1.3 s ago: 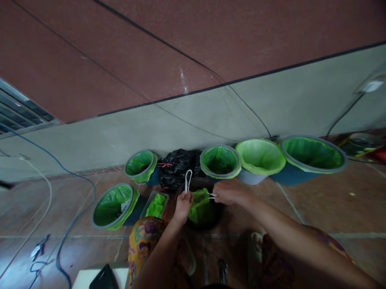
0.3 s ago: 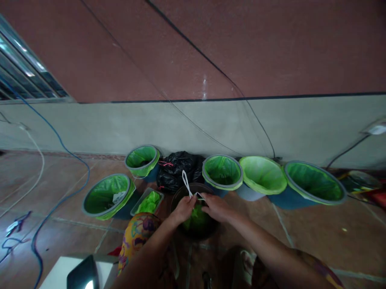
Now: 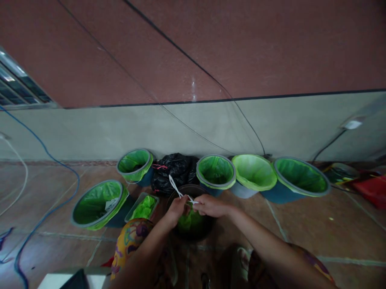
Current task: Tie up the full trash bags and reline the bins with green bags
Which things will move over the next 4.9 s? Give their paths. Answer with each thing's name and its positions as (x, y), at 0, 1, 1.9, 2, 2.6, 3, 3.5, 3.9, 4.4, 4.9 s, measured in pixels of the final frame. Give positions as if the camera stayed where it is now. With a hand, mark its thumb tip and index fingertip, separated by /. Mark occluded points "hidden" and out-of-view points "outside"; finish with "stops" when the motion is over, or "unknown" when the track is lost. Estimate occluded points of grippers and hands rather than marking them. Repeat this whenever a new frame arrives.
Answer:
left hand: (189, 194)/(191, 206) (191, 211)/(195, 212) (189, 205)/(192, 204) (187, 204)/(190, 205) (181, 205)/(184, 212) (186, 201)/(185, 208) (192, 207)/(192, 215) (189, 206)/(188, 205) (190, 211)/(190, 210) (191, 209)/(193, 207)
right hand: (194, 208)/(196, 215) (195, 209)/(190, 212) (194, 200)/(193, 200) (197, 199)/(194, 199) (202, 202)/(199, 204) (194, 202)/(190, 205) (193, 209)/(183, 207) (192, 207)/(191, 210) (195, 213)/(192, 215) (194, 208)/(191, 210)

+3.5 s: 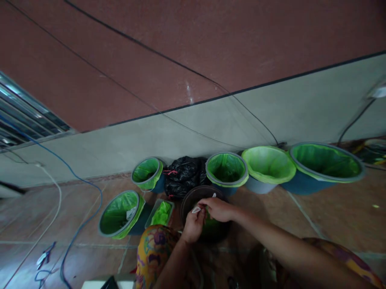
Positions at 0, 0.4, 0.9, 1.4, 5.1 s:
green trash bag with white drawstring: (209, 222) (208, 221) (208, 223) (210, 221) (168, 167)
left hand: (205, 209)/(206, 217) (202, 207)/(201, 206) (204, 213)/(204, 212) (205, 211)/(206, 209) (158, 156)/(154, 150)
right hand: (207, 210)/(197, 210) (205, 209)/(205, 211) (210, 214)/(207, 216) (208, 209)/(206, 211) (174, 154)/(175, 154)

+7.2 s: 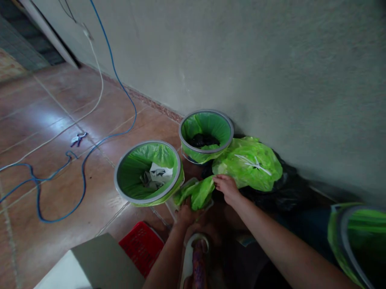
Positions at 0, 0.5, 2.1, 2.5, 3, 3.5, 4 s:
empty green bin liner: (197, 193) (196, 194) outside hidden hidden hidden hidden
left hand: (200, 210)/(190, 198) (189, 212)/(185, 202) (293, 241)/(274, 204) unknown
right hand: (212, 179)/(213, 180) (212, 185)/(211, 185) outside/(383, 262) unknown

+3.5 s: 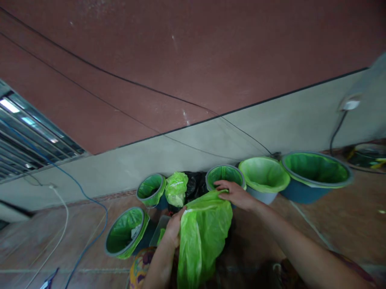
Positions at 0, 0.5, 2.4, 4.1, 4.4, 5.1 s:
empty green bin liner: (203, 233) (222, 217) (224, 199) (221, 190) (219, 195) (253, 192)

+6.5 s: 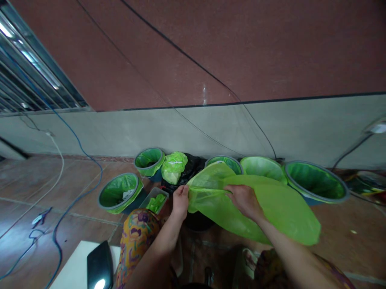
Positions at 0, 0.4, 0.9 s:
empty green bin liner: (253, 203) (249, 197) (258, 205)
left hand: (190, 184)/(191, 189) (207, 212)/(208, 204) (192, 188)/(195, 189)

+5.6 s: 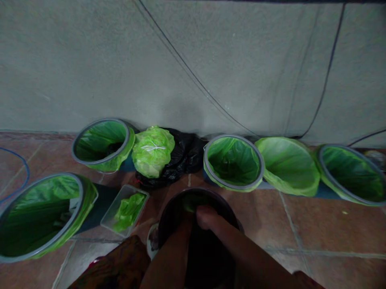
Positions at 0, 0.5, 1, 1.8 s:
empty green bin liner: hidden (194, 215) (195, 226) (194, 235)

